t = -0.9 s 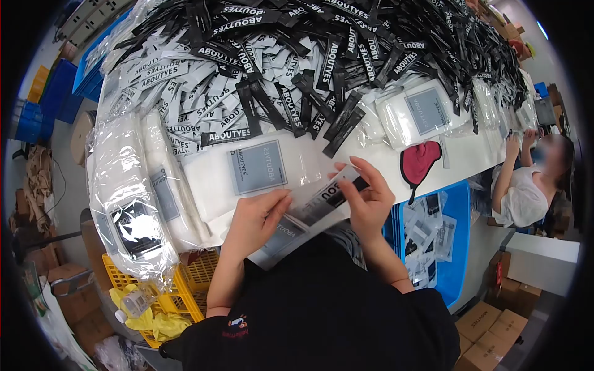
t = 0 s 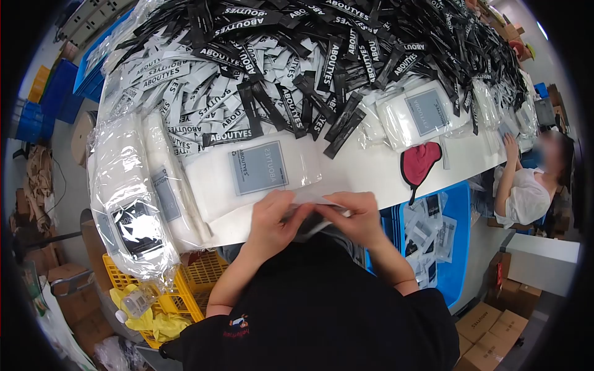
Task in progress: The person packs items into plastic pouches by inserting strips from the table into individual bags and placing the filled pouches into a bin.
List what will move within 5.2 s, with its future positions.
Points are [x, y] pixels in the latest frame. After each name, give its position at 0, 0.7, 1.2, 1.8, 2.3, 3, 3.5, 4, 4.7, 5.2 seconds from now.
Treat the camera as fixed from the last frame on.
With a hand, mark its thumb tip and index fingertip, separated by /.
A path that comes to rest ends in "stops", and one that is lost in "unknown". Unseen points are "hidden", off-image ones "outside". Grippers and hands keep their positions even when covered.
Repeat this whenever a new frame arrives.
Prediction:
frosted plastic pouch with grey label: [259, 169] [249, 172] [252, 169] [251, 171] [274, 185] [296, 203] [348, 221] [327, 230] [303, 241] [281, 249]
black strip packet: hidden [311, 93] [295, 86] [369, 165] [352, 190] [335, 186] [385, 204] hidden hidden hidden
white strip packet: hidden hidden hidden [358, 168] [342, 195] [329, 194] [386, 189] hidden hidden hidden
left hand: [312, 210]/[305, 202] [287, 180]/[280, 161] [270, 179]/[269, 177] [272, 191]/[266, 199] [313, 203]/[295, 214] [295, 222]/[295, 222] [317, 230]/[315, 197] unknown
right hand: [320, 210]/[317, 200] [330, 125]/[322, 110] [298, 88]/[291, 77] [350, 155]/[349, 159] [320, 190]/[324, 190] [310, 209]/[311, 195] [376, 198]/[356, 189] unknown

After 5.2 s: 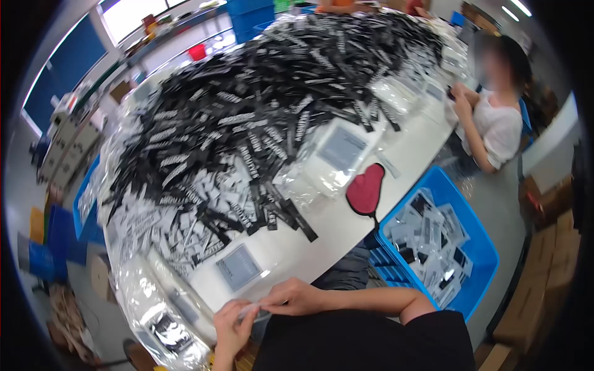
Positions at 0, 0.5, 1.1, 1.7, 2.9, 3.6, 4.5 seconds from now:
frosted plastic pouch with grey label: [253, 313] [339, 271] hidden hidden hidden hidden hidden
frosted plastic pouch with grey label: [239, 267] [239, 267] [239, 267] [239, 267] [249, 280] [248, 285] [274, 305]
black strip packet: [301, 221] [301, 221] [294, 205] [235, 191] [279, 292] [278, 272] [271, 276]
white strip packet: hidden hidden hidden [213, 189] [266, 303] [261, 277] [247, 282]
left hand: [256, 307]/[252, 305] [287, 289]/[282, 278] [270, 275]/[258, 261] [253, 274]/[243, 262] [264, 301]/[254, 290] [248, 298]/[228, 293] [245, 290]/[242, 284]
right hand: [267, 309]/[259, 304] [355, 263]/[343, 258] [287, 213]/[285, 207] [216, 195]/[220, 193] [259, 305]/[261, 299] [261, 287]/[248, 277] [254, 283]/[245, 266]

